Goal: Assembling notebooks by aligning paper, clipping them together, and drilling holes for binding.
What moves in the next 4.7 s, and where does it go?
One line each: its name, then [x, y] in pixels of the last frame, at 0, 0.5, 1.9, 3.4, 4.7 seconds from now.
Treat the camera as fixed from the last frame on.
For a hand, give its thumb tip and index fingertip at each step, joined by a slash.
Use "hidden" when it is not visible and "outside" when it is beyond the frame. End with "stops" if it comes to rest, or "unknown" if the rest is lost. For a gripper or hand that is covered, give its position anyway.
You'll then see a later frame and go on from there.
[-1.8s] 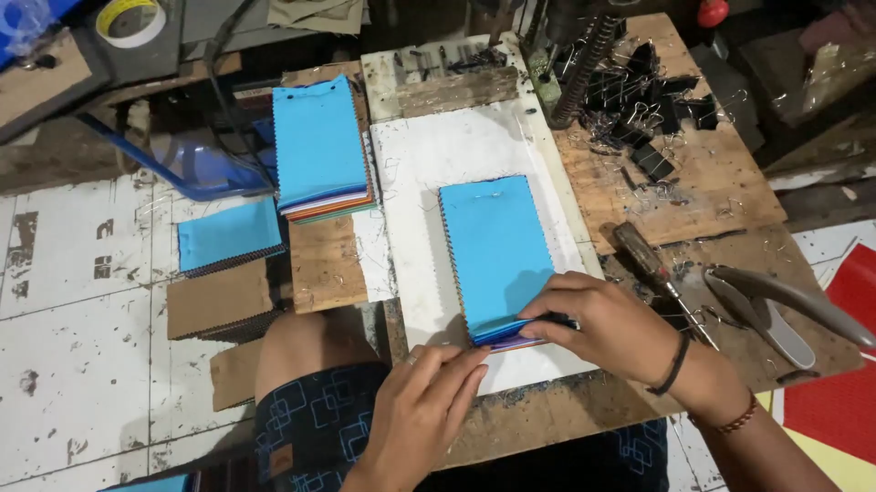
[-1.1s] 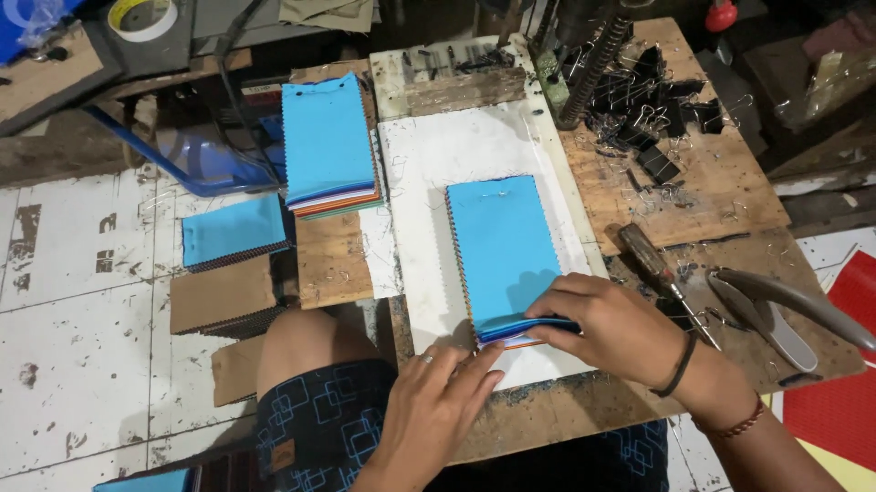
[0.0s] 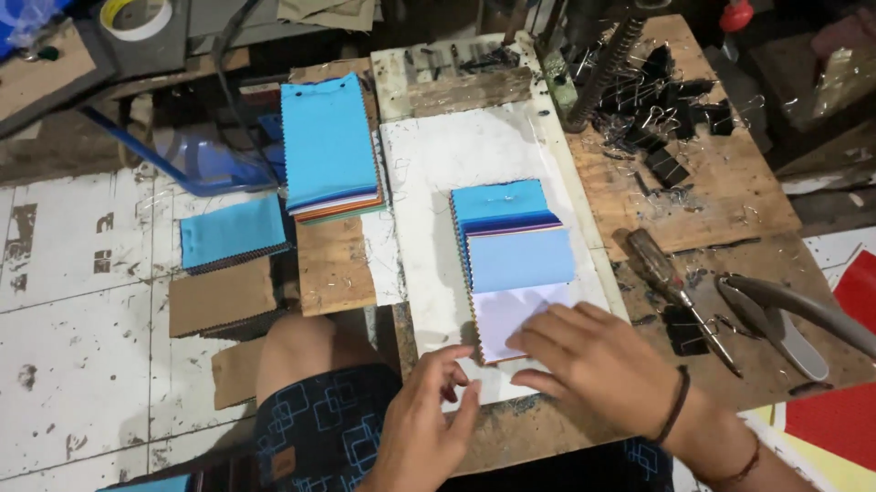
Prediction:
black binder clip: [683, 329] [683, 329] [683, 329] [515, 395] [535, 363]
left hand: [478, 386]/[469, 349] [480, 381]/[484, 358] [495, 345]/[495, 365] [495, 345]/[487, 372] [492, 344]/[466, 379]
right hand: [513, 385]/[513, 346] [527, 353]/[520, 324] [716, 346]/[728, 353] [528, 419]/[517, 450] [533, 391]/[519, 424]

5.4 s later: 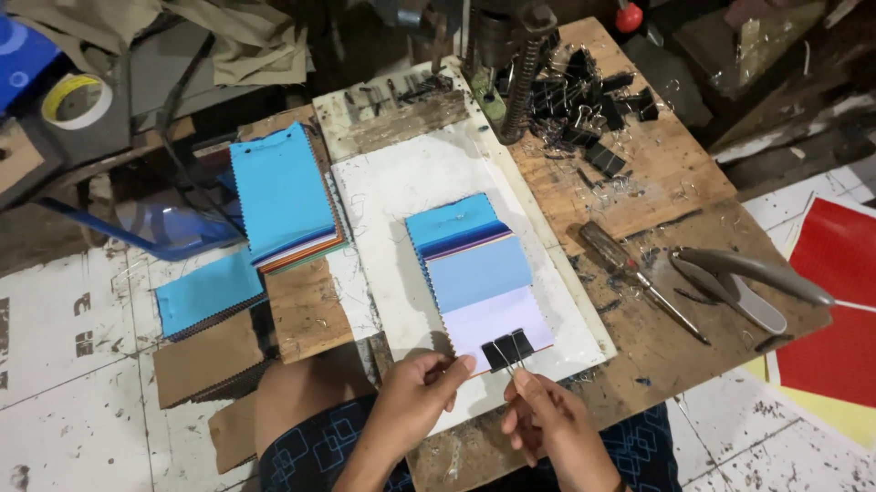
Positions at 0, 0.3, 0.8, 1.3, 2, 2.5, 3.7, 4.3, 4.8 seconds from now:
blue-topped stack of colored swatch sheets: [478, 280] [478, 281] [479, 278] [480, 282] [478, 288] [476, 292] [464, 291] [476, 295] [482, 277]
black binder clip: [506, 350] [501, 352] [501, 352] [501, 352] [501, 352] [512, 381] [451, 385] [443, 374] [420, 301]
left hand: [473, 358]/[458, 395] [469, 349]/[441, 354] [489, 296]/[463, 258] [476, 345]/[442, 305] [474, 351]/[439, 309] [451, 323]/[420, 288] [414, 359]/[436, 373] [430, 343]/[433, 351] [419, 313]/[383, 303]
right hand: [522, 369]/[505, 400] [535, 361]/[505, 394] [612, 332]/[605, 330] [560, 308]/[548, 309] [542, 334]/[546, 314] [526, 337]/[531, 296] [474, 211]/[476, 213] [511, 225]/[507, 222] [544, 230]/[543, 218]

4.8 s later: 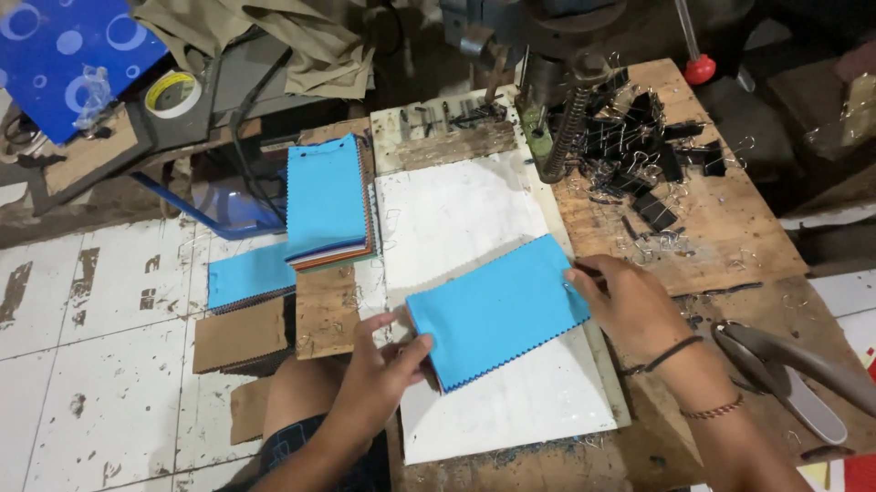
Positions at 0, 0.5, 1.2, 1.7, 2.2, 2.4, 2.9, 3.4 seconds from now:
blue-topped stack of colored swatch sheets: [498, 312] [522, 263] [490, 181] [480, 182] [481, 170] [481, 178] stops
black binder clip: [421, 332] [417, 270] hidden hidden hidden hidden hidden hidden
left hand: [426, 337]/[397, 319] [451, 266]/[420, 249] [429, 179]/[403, 177] [422, 177]/[395, 179] [461, 226]/[440, 165] [450, 233]/[444, 194] [448, 232]/[441, 200] [457, 230]/[448, 191]
right hand: [571, 275]/[575, 261] [591, 248]/[600, 243] [562, 166]/[565, 163] [561, 172]/[562, 168] [585, 194]/[588, 180] [562, 218]/[555, 205] [556, 212]/[555, 201] [557, 209]/[560, 206]

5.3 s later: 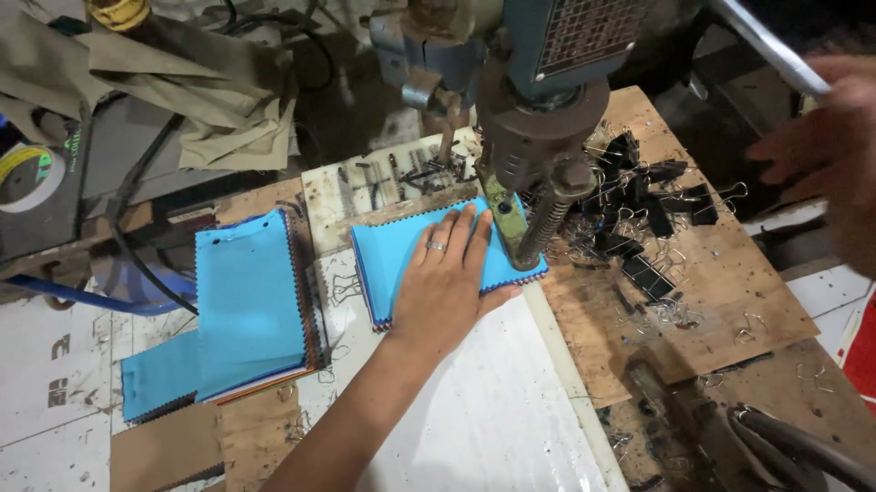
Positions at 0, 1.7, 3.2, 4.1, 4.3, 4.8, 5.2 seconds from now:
blue-topped stack of colored swatch sheets: [443, 260] [450, 253] [452, 244] stops
drill press feed handle with red knobs: [766, 48] outside outside outside outside outside outside
left hand: [520, 289]/[486, 214] [523, 287]/[489, 210] [500, 285]/[471, 210] stops
right hand: [826, 93]/[785, 82] outside [823, 83]/outside outside outside outside outside

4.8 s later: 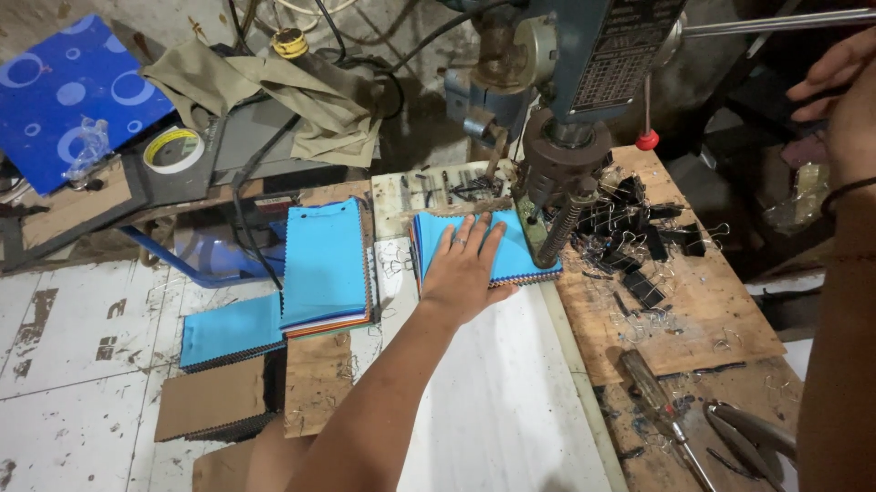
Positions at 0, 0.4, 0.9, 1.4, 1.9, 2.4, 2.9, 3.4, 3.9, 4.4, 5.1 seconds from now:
drill press feed handle with red knobs: [773, 23] [773, 24] [774, 32] [777, 31] [776, 41] [774, 45] [769, 49] [767, 53] [765, 58] [762, 62] [760, 67]
right hand: [851, 44]/[814, 78] [867, 52]/[816, 78] [852, 57]/[825, 70] outside/[868, 19] outside outside/[875, 38] outside/[870, 44] outside/[869, 50] outside/[858, 55] outside/[855, 62] outside/[849, 72]

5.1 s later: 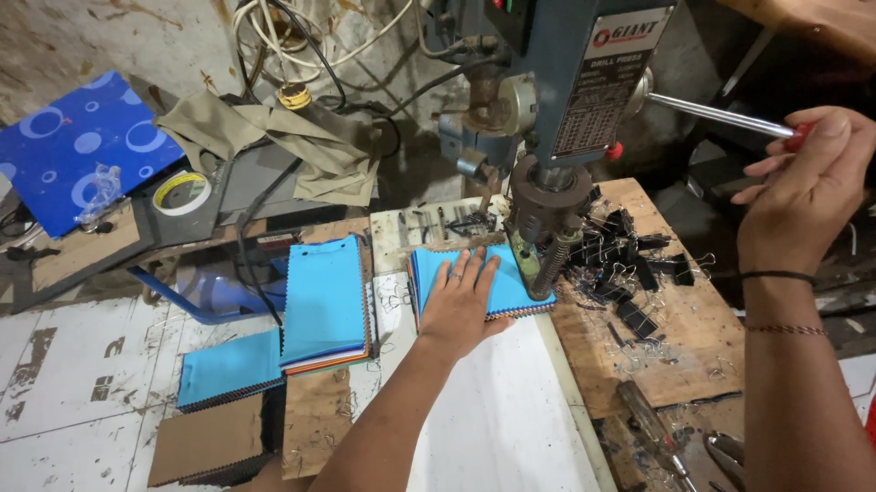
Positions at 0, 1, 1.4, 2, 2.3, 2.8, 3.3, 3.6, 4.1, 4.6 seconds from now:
drill press feed handle with red knobs: [720, 115] [716, 118] [715, 119] [713, 123] [710, 125] [707, 129] [705, 131] stops
right hand: [841, 122]/[800, 119] [831, 131]/[793, 126] [827, 134]/[791, 128] [820, 139]/[785, 135] [814, 144]/[781, 139] [809, 152]/[777, 146] [799, 159]/[773, 150] [797, 161]/[771, 152] [796, 165]/[769, 155] [792, 169]/[767, 157]

